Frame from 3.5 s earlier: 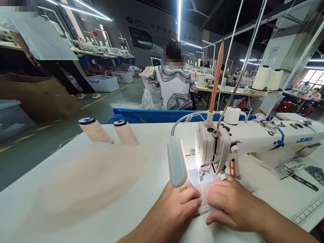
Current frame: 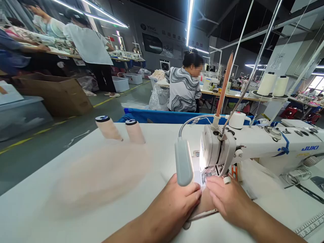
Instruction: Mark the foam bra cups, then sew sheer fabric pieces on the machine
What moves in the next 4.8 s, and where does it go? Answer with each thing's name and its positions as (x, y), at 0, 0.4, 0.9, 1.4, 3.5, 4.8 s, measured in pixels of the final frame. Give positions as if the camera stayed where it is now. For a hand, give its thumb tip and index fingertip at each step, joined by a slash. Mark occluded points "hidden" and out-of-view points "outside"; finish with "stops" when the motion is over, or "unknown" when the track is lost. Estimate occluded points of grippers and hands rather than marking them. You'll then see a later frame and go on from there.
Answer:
right hand: (214, 192)/(204, 189) (209, 190)/(202, 184) (210, 188)/(201, 182) (212, 188)/(202, 182) (208, 185)/(202, 184) (227, 213)/(224, 208)

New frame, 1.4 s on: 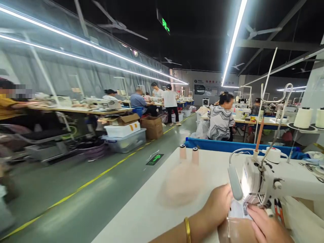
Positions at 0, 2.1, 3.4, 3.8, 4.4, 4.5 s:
sheer pale fabric piece: hidden hidden hidden (304, 214) (265, 242) outside
right hand: (255, 221)/(243, 210) (250, 217)/(243, 214) outside (319, 215)/(306, 206) outside outside

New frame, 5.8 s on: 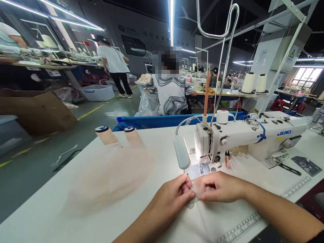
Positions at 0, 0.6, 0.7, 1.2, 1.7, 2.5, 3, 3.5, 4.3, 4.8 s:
sheer pale fabric piece: (198, 201) (202, 202) (202, 202) (203, 203) (203, 204) (207, 199) (206, 193) (207, 192) (203, 189) (202, 174)
left hand: (193, 193)/(189, 192) (199, 187)/(191, 201) (199, 186)/(191, 202) (201, 185)/(197, 194) (202, 184)/(194, 193) (198, 183)/(202, 193) (197, 186)/(203, 186) (197, 186)/(204, 178) unknown
right hand: (201, 200)/(205, 197) (201, 189)/(204, 188) (201, 190)/(203, 187) (202, 187)/(204, 188) (203, 187)/(204, 189) (207, 180)/(206, 181) (209, 178)/(205, 183) (212, 175)/(205, 175) (211, 197)/(210, 196) (210, 167)/(208, 173)

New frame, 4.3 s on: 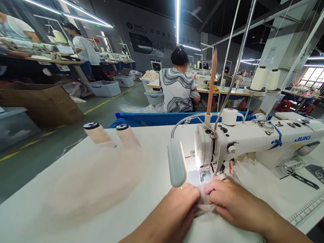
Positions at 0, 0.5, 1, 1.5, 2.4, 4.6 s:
sheer pale fabric piece: (205, 201) (203, 183) (205, 194) (207, 200) (203, 186) (204, 185)
right hand: (213, 212)/(212, 211) (213, 176)/(211, 182) (211, 189)/(218, 203) (207, 216)/(221, 216) (210, 185)/(207, 192) (211, 190)/(207, 187)

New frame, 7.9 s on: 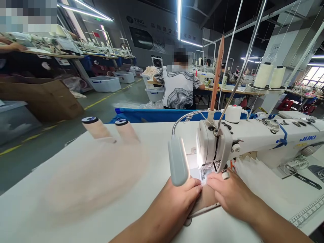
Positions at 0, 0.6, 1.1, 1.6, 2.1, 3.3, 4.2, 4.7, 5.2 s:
sheer pale fabric piece: (204, 181) (199, 180) (190, 197) (189, 205) (202, 205) (202, 206) (211, 227) (210, 209) (208, 203)
left hand: (193, 190)/(204, 195) (192, 186)/(196, 172) (178, 197)/(178, 202) (171, 187)/(172, 197) (192, 197)/(200, 199) (185, 195)/(196, 199) (207, 218)/(200, 234) (200, 197)/(205, 206) (197, 197)/(204, 195)
right hand: (220, 189)/(212, 194) (219, 187)/(208, 186) (201, 221)/(183, 228) (205, 227)/(209, 242) (207, 197)/(206, 202) (210, 194)/(209, 203) (212, 221)/(217, 223) (210, 186)/(212, 187) (213, 187)/(210, 193)

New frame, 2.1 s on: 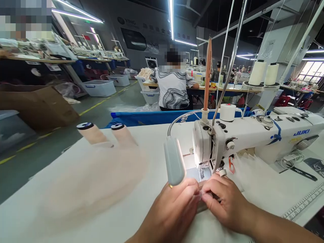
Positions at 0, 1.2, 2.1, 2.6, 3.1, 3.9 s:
sheer pale fabric piece: (201, 202) (201, 204) (211, 223) (209, 206) (208, 201) (207, 200)
left hand: (191, 196)/(199, 197) (184, 194)/(195, 197) (206, 214)/(200, 230) (199, 195)/(204, 204) (196, 195)/(204, 193) (197, 193)/(205, 190)
right hand: (206, 195)/(205, 200) (209, 192)/(208, 201) (211, 218)/(215, 219) (210, 184)/(211, 185) (212, 185)/(209, 191) (209, 198)/(211, 196)

